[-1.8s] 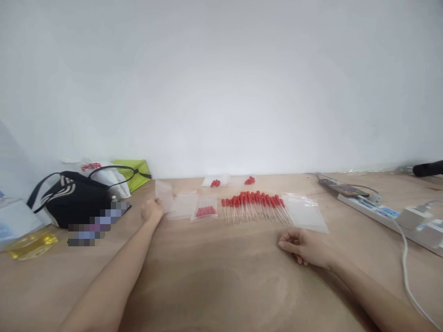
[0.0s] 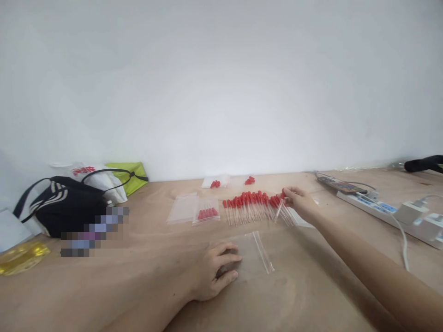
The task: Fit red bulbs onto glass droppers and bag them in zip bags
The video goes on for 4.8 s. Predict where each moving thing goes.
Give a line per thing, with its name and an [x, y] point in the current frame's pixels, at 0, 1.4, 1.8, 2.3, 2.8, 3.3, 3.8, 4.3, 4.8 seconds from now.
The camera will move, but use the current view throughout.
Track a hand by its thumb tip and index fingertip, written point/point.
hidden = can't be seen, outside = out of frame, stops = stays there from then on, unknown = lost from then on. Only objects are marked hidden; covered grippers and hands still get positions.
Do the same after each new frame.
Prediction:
clear zip bag: [244, 255] [250, 249] [256, 250] [256, 250] [256, 250] [255, 247] [256, 251] stops
glass dropper with red bulb: [280, 207] [256, 254] [258, 258] stops
glass dropper with red bulb: hidden hidden hidden [269, 207] [292, 216] [271, 235] [254, 252] stops
glass dropper with red bulb: hidden hidden hidden hidden hidden hidden hidden [264, 205] [290, 208]
left hand: [236, 276]/[245, 263] [236, 267]/[245, 247] [235, 263]/[244, 252] [235, 266]/[241, 252] [232, 260]/[241, 253] [233, 261]/[238, 239] [233, 261]/[241, 249] stops
right hand: [282, 192]/[281, 195] [268, 253]/[265, 251] [279, 231]/[279, 236] [268, 204]/[269, 197] [288, 213]/[294, 198] [277, 232]/[280, 232] [274, 235]/[277, 243] [259, 193]/[260, 195] [292, 192]/[292, 190]

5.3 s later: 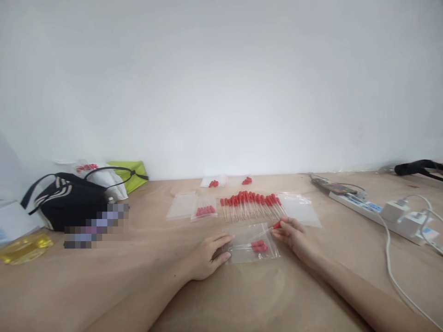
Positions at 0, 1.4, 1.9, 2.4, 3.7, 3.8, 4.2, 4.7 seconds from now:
glass dropper with red bulb: [269, 231] [247, 242] [247, 242] [247, 242] hidden hidden hidden hidden
glass dropper with red bulb: hidden [263, 205] [285, 217] [278, 225] [248, 237] [248, 237] [245, 235] [245, 235]
left hand: [228, 256]/[236, 238] [228, 256]/[236, 243] [228, 255]/[236, 242] [228, 255]/[236, 243] [229, 256]/[236, 239] [228, 256]/[236, 239] [229, 257]/[239, 248] [228, 258]/[238, 244]
right hand: [280, 221]/[282, 223] [262, 205]/[262, 199] [281, 215]/[290, 205] [275, 220]/[286, 217] [260, 236]/[255, 236] [261, 236]/[256, 239] [263, 205]/[262, 204] unknown

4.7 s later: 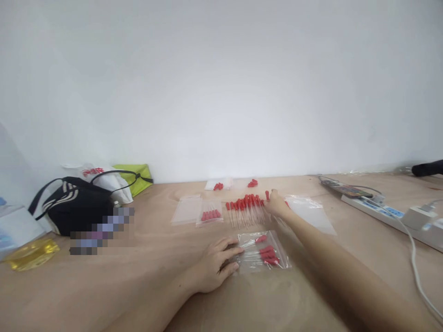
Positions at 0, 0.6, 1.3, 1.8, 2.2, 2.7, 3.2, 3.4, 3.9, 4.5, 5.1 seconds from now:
clear zip bag: [260, 252] [260, 252] [260, 251] [260, 251] [260, 250] [262, 255] [245, 258] [227, 258] [207, 211] stops
clear zip bag: hidden hidden hidden hidden hidden hidden hidden hidden hidden [186, 209] [216, 232]
glass dropper with red bulb: [278, 216] [284, 228] [271, 236] [256, 240] [252, 240] hidden hidden hidden hidden hidden hidden
left hand: [236, 267]/[246, 252] [236, 265]/[247, 250] [237, 266]/[246, 254] [237, 265]/[246, 248] [237, 265]/[247, 249] [233, 257]/[238, 238] [236, 244]/[239, 241] [227, 241]/[221, 233] [210, 206]/[206, 194] [178, 204]/[175, 202] [207, 226]/[206, 218]

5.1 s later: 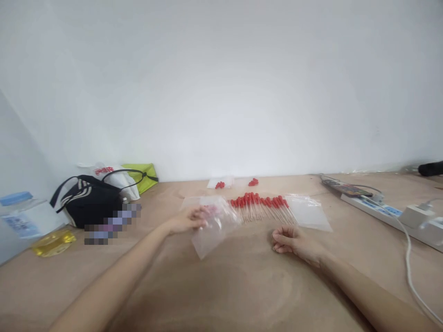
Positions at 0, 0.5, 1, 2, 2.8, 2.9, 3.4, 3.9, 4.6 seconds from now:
clear zip bag: [215, 226] [240, 248] [248, 250] [248, 250] [249, 247] [249, 247] [254, 246] [256, 249] [256, 249]
glass dropper with red bulb: hidden [293, 212] [287, 204] [276, 228] [260, 240] [259, 240] [254, 246] [255, 254] [255, 254]
left hand: [207, 221]/[207, 214] [238, 268]/[247, 251] [235, 264]/[248, 253] [235, 268]/[247, 247] [230, 262]/[238, 237] [231, 263]/[239, 239] [229, 260]/[239, 246] [230, 262]/[240, 254] [230, 262]/[240, 255]
right hand: [272, 236]/[277, 239] [291, 212]/[288, 213] [284, 202]/[285, 199] [276, 223]/[279, 226] [267, 243]/[267, 240] [267, 244]/[267, 241] [268, 243]/[262, 251] [282, 236]/[280, 242] [275, 202]/[276, 201]

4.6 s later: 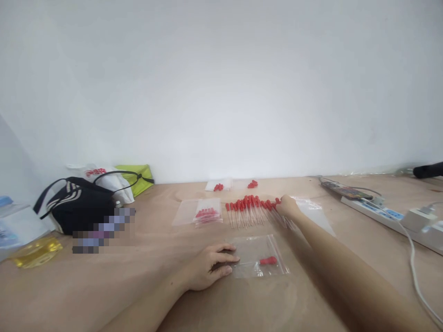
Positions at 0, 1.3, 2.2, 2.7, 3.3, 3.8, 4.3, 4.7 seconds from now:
glass dropper with red bulb: [282, 211] [268, 247] [255, 256] stops
glass dropper with red bulb: hidden hidden hidden [271, 214] [290, 233] [273, 241] [253, 248] [253, 248]
left hand: [231, 271]/[241, 263] [231, 269]/[239, 246] [230, 265]/[237, 243] [232, 270]/[238, 248] [232, 271]/[243, 261] [232, 271]/[241, 249] [232, 270]/[243, 255] [231, 269]/[243, 259]
right hand: [276, 205]/[277, 204] [273, 253]/[274, 251] [282, 216]/[280, 219] [271, 214]/[270, 213] [286, 229]/[294, 216] [277, 238]/[283, 236] [274, 235]/[275, 242] [267, 209]/[270, 205]

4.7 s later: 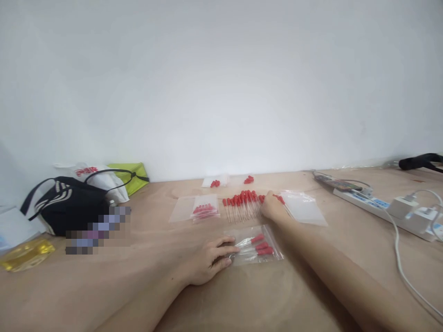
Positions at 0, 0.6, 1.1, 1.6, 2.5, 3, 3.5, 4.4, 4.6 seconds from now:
glass dropper with red bulb: [264, 207] [293, 219] [290, 218] [284, 219] [250, 236] hidden hidden hidden hidden
glass dropper with red bulb: hidden hidden hidden hidden hidden [271, 203] [274, 209] [281, 225] [270, 231]
left hand: [229, 262]/[241, 252] [229, 262]/[238, 249] [229, 261]/[238, 248] [231, 258]/[241, 246] [230, 256]/[238, 239] [229, 258]/[241, 246] [230, 259]/[241, 245] [231, 258]/[241, 243] [230, 258]/[239, 237]
right hand: [264, 204]/[266, 199] [288, 216]/[298, 205] [289, 215]/[297, 210] [282, 218]/[290, 214] [275, 232]/[270, 235] [273, 205]/[270, 207] unknown

